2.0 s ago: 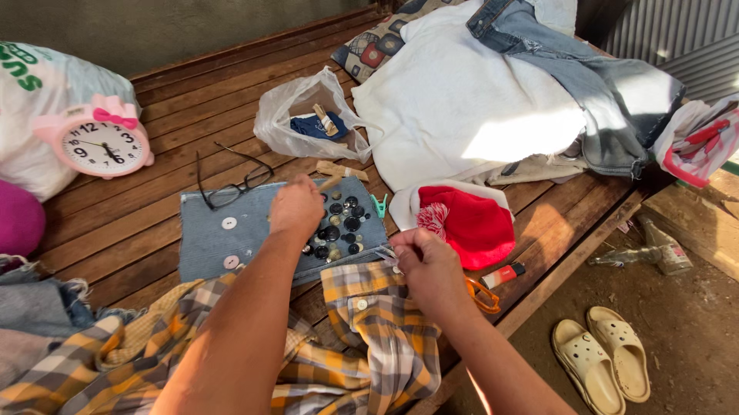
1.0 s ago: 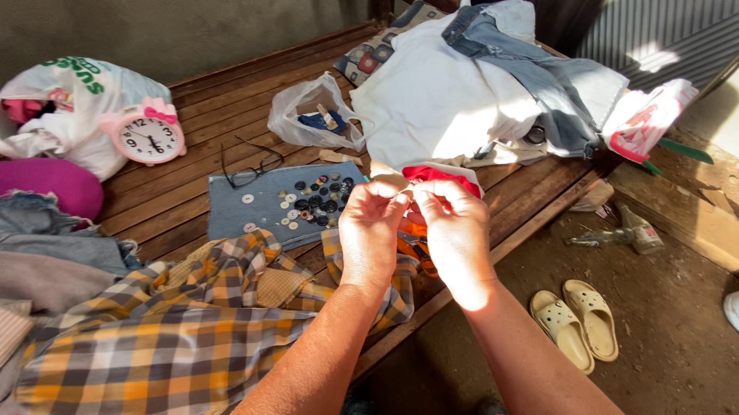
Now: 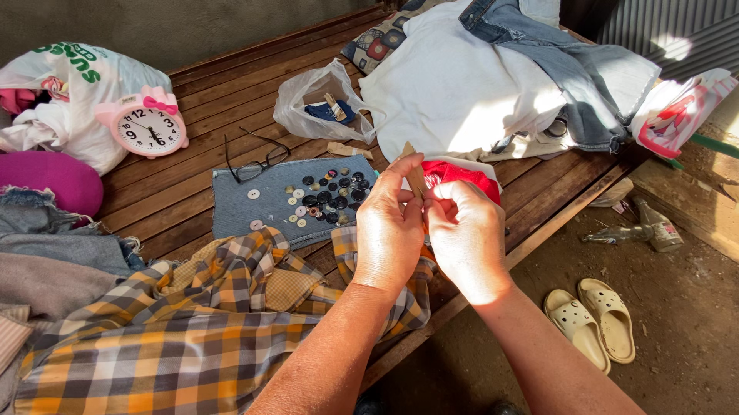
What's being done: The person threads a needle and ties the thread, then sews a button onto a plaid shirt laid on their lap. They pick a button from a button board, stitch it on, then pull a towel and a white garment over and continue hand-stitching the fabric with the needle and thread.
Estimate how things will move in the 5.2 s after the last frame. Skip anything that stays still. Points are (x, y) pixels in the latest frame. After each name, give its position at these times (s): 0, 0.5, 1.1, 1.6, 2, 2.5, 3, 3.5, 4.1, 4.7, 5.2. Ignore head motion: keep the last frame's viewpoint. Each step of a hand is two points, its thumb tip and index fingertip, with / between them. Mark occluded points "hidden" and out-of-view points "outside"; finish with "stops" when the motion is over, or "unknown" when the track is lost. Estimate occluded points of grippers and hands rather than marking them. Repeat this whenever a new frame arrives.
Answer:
flat cardboard thread card: (415, 171) (407, 176) (407, 186) (400, 192) (406, 198) (408, 203) (407, 206) (408, 201) (407, 202) (411, 199) (402, 199)
left hand: (416, 203)/(419, 160) (414, 205)/(366, 146) (391, 175)/(401, 185) (384, 185)/(396, 192) (385, 190)/(401, 197) (391, 204)/(402, 201) (394, 207)/(404, 204) (391, 200)/(404, 196) (396, 202)/(408, 197) (396, 197)/(411, 193) (395, 205)/(405, 198)
right hand: (429, 200)/(430, 194) (425, 202)/(428, 196) (425, 210)/(434, 205) (423, 214)/(430, 211) (424, 212)/(427, 209) (424, 212)/(430, 210) (420, 212)/(428, 212) (429, 214)/(430, 206) (423, 216)/(430, 210) (432, 214)/(437, 211) (421, 212)/(424, 204)

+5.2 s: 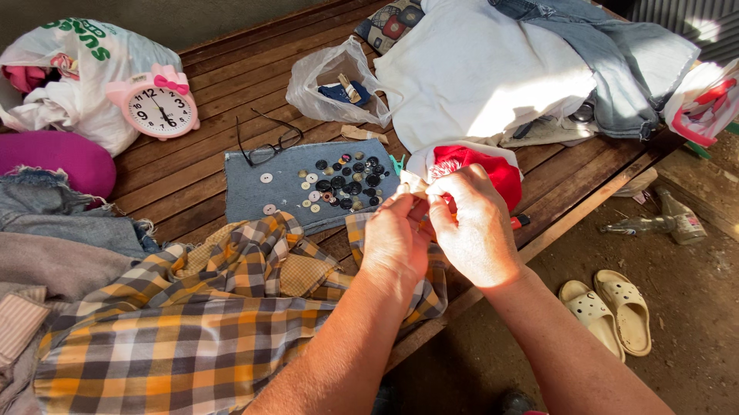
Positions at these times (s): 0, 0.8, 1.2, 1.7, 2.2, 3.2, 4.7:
flat cardboard thread card: (415, 184) (426, 174) (420, 176) (422, 178) (435, 184) (426, 189) (429, 168)
right hand: (435, 197)/(439, 189) (450, 195)/(453, 193) (448, 196)/(451, 194) (449, 194)/(451, 193) (453, 192)/(452, 191) (442, 196)/(444, 196) (436, 199)/(435, 200)

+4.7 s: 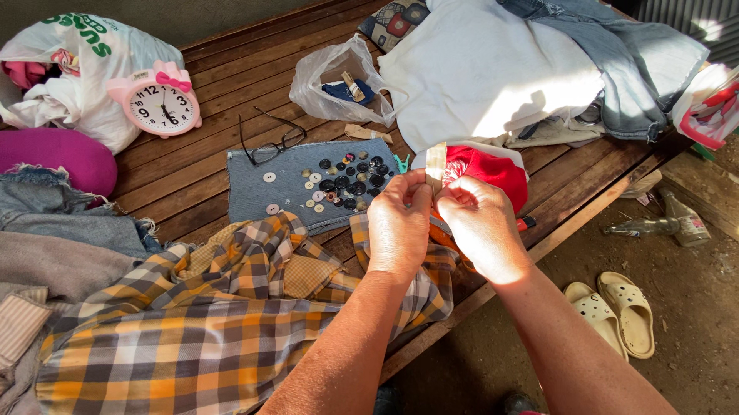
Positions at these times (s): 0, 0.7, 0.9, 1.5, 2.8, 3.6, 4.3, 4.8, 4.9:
flat cardboard thread card: (435, 167) (438, 164) (436, 167) (374, 114) (358, 92) (368, 90) stops
folded cardboard thread winder: (367, 133) (367, 133) (367, 133) (367, 133) (385, 83) (533, 162) (463, 177) (487, 182) (493, 189)
length of white thread: hidden hidden hidden hidden hidden hidden (483, 183) (499, 182) (500, 182)
left hand: (426, 189)/(429, 178) (427, 194)/(430, 180) (427, 199)/(428, 184) (373, 135)/(371, 124) (372, 119)/(368, 112) (483, 172)/(488, 177) (421, 169)/(437, 172) (424, 175)/(439, 176) (414, 172)/(434, 165)
right hand: (441, 198)/(440, 200) (444, 193)/(447, 198) (442, 195)/(446, 199) (419, 225)/(429, 212) (429, 222)/(433, 220) (490, 187)/(488, 185) (538, 184)/(534, 189) (576, 165)/(566, 168) (581, 168)/(575, 171)

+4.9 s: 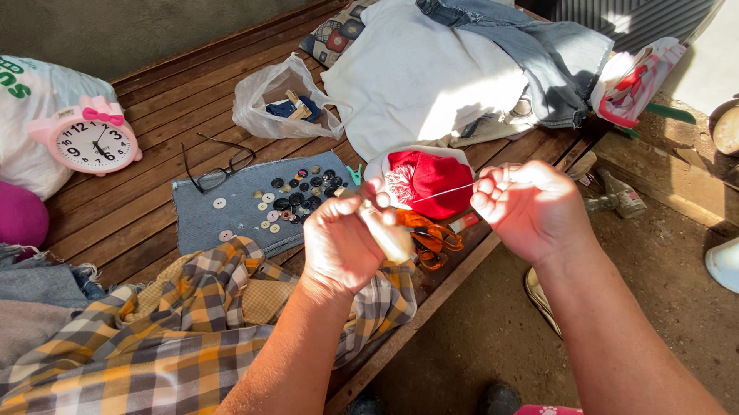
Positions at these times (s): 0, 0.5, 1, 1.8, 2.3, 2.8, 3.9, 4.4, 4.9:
folded cardboard thread winder: (387, 233) (384, 251) (383, 256) (364, 234) (388, 217) (429, 291) (418, 368) (424, 360) (431, 351)
length of white thread: (440, 194) (456, 201) (466, 236) (386, 272) (422, 234) (434, 223) (536, 178) (425, 272) (413, 244)
left hand: (353, 194)/(374, 184) (374, 195)/(384, 201) (394, 202)/(405, 208) (351, 186)/(390, 182) (360, 189)/(397, 200) (401, 210)/(420, 226) (468, 273)/(474, 269) (441, 205)/(458, 207) (356, 172)/(347, 151)
right hand: (515, 172)/(509, 175) (558, 166)/(564, 174) (503, 208)/(516, 188) (416, 230)/(404, 227) (432, 201)/(418, 208) (462, 176)/(441, 175) (650, 101)/(628, 105) (452, 280)/(441, 255) (430, 211)/(417, 221)

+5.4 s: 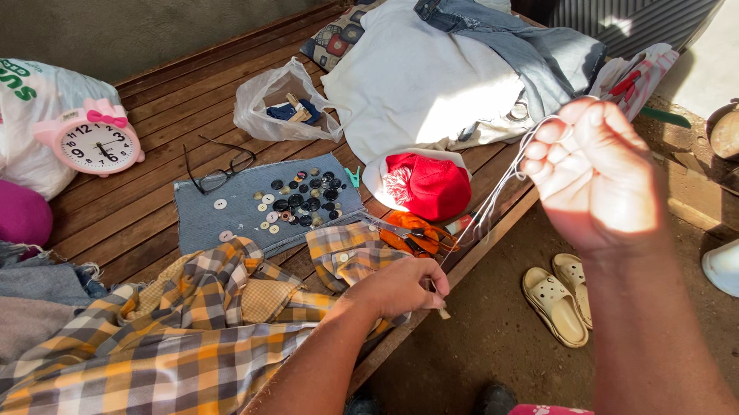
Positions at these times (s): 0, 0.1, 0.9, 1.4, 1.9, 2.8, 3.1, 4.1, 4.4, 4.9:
folded cardboard thread winder: (439, 304) (417, 306) (364, 232) (380, 221) (379, 226) (285, 201) stops
length of white thread: (497, 194) (497, 187) (482, 246) (451, 254) (424, 262) (458, 263) (442, 216) (451, 284) (421, 276) (419, 274)
left hand: (441, 302)/(443, 292) (433, 289)/(436, 279) (367, 195)/(387, 224) (386, 235)/(393, 228) (376, 247)/(379, 250) (417, 223)/(431, 219) (394, 210)/(401, 225) (386, 214)/(388, 227) (394, 216)/(395, 230) (375, 217)/(378, 232)
right hand: (591, 110)/(574, 127) (606, 114)/(586, 117) (383, 234)/(380, 232) (405, 208)/(402, 215) (425, 191)/(433, 193) (438, 175)/(433, 181) (479, 166)/(478, 171) (475, 224)/(472, 188) (410, 238)/(401, 231) (433, 204)/(419, 207)

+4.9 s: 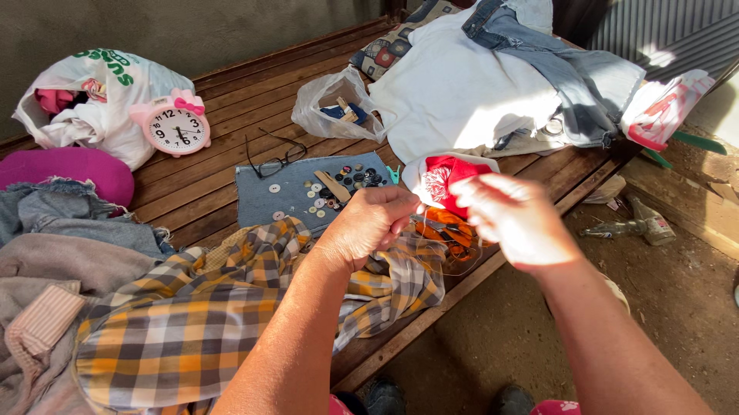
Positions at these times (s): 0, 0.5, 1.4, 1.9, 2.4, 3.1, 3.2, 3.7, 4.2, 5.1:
length of white thread: (451, 256) (499, 199) (451, 290) (429, 291) (423, 284) (427, 282) (428, 282) (429, 282) (418, 284) (342, 305)
yellow and gray plaid shirt: (237, 311) (237, 311) (236, 300) (242, 313) (234, 322) (228, 284) (226, 292) (206, 297) stops
beige fleece garment: (52, 311) (52, 311) (52, 311) (52, 311) (52, 311) (52, 311) (52, 311) outside outside (87, 310)
left hand: (417, 200)/(417, 214) (386, 237)/(381, 229) (348, 315)/(387, 300) (270, 255)/(304, 219) (246, 295)/(252, 260) (170, 234)/(156, 210) (188, 245)/(166, 223) (100, 375)/(47, 299) outside (141, 329)/(108, 216)
right hand: (469, 194)/(456, 196) (540, 157)/(534, 156) (428, 232)/(427, 230) (421, 226)/(422, 224) (415, 226)/(413, 224) (423, 224)/(422, 221) (422, 227)/(421, 223) (426, 222)/(424, 218) (386, 228)/(382, 221) (304, 147)/(299, 151)

